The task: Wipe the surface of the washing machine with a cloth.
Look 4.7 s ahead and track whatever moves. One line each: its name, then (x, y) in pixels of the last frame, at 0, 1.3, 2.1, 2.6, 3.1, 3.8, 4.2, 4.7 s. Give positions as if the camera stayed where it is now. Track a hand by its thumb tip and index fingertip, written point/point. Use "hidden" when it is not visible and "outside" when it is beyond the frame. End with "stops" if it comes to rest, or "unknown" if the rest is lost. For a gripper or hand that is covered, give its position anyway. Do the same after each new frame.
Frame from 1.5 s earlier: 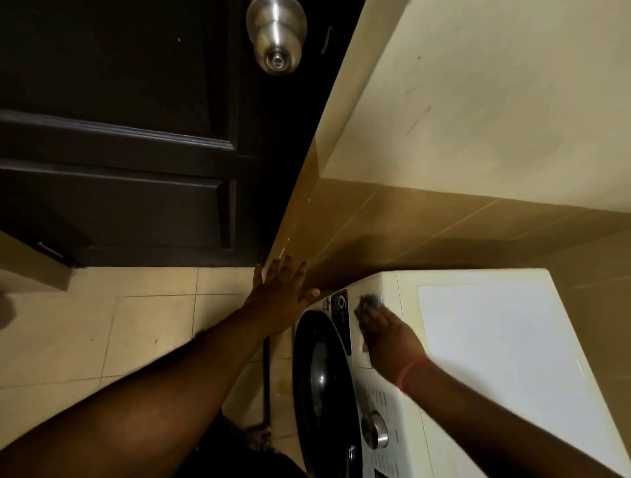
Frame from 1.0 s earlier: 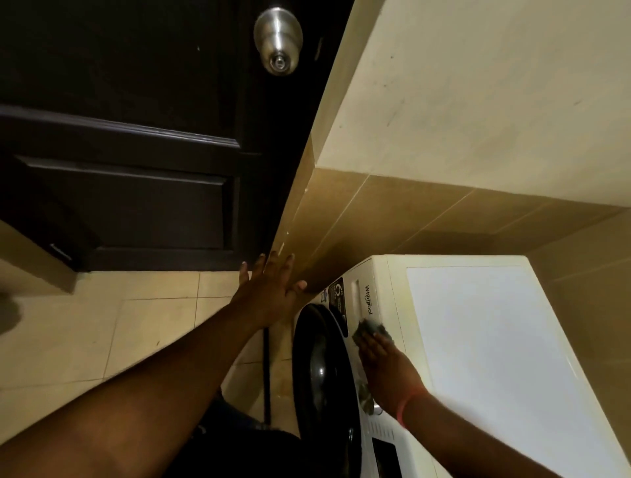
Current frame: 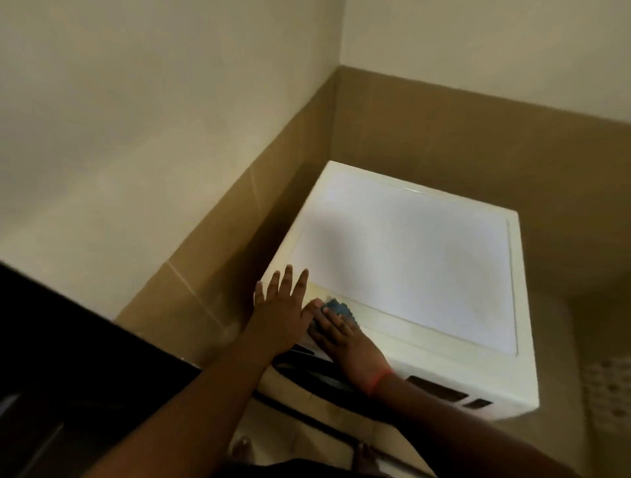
blue cleaning cloth: (337, 313) (319, 351) (389, 353) (389, 373) (343, 344) (381, 397) (390, 375) (399, 373)
left hand: (317, 299)/(304, 267) (294, 301)/(305, 271) (350, 308)/(354, 276) (404, 314)/(397, 282) (389, 313)/(389, 281) (359, 311)/(372, 285) (379, 314)/(389, 288) (380, 310)/(385, 283)
right hand: (336, 356)/(311, 320) (306, 332)/(326, 352) (402, 358)/(400, 367) (400, 380)/(407, 381) (355, 350)/(364, 353) (393, 412)/(395, 411) (402, 383)/(407, 385) (406, 387)/(412, 388)

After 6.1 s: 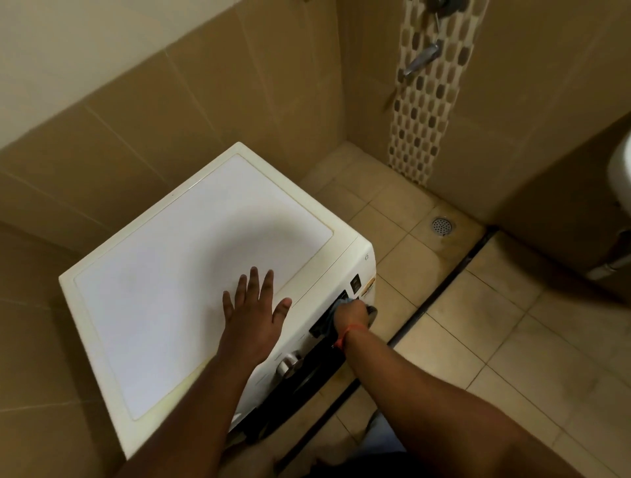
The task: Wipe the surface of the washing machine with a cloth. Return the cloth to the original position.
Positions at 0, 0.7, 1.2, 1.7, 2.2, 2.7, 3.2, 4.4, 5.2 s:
blue cleaning cloth: (338, 309) (362, 267) (358, 232) (366, 263) (325, 320) (272, 350) (224, 412) (585, 284) outside
left hand: (286, 298)/(269, 269) (300, 271)/(277, 251) (315, 261)/(291, 243) (293, 273)/(269, 254) (245, 320)/(228, 292) (181, 365)/(165, 338) (186, 367)/(190, 352) (559, 277)/(551, 254) outside
right hand: (345, 304)/(341, 306) (369, 257)/(370, 258) (355, 256)/(347, 248) (373, 250)/(370, 241) (330, 298)/(328, 308) (277, 341)/(286, 341) (227, 387)/(224, 389) (620, 299)/(629, 283) outside

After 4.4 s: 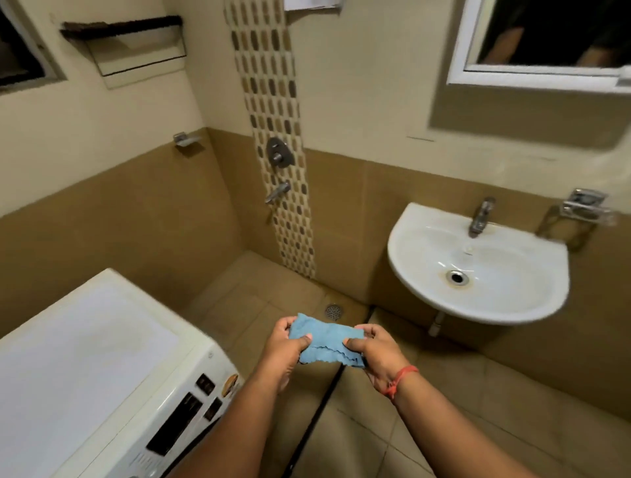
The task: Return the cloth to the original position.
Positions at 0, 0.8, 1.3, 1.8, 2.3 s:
blue cleaning cloth: (326, 341) (474, 269) (551, 236) (588, 208) (581, 209)
left hand: (310, 339)/(304, 324) (458, 265)/(456, 242) (536, 235)/(525, 205) (570, 208)/(568, 188) (570, 201)/(557, 195)
right hand: (345, 347)/(351, 334) (505, 281)/(520, 268) (582, 246)/(599, 235) (613, 217)/(616, 204) (602, 218)/(604, 209)

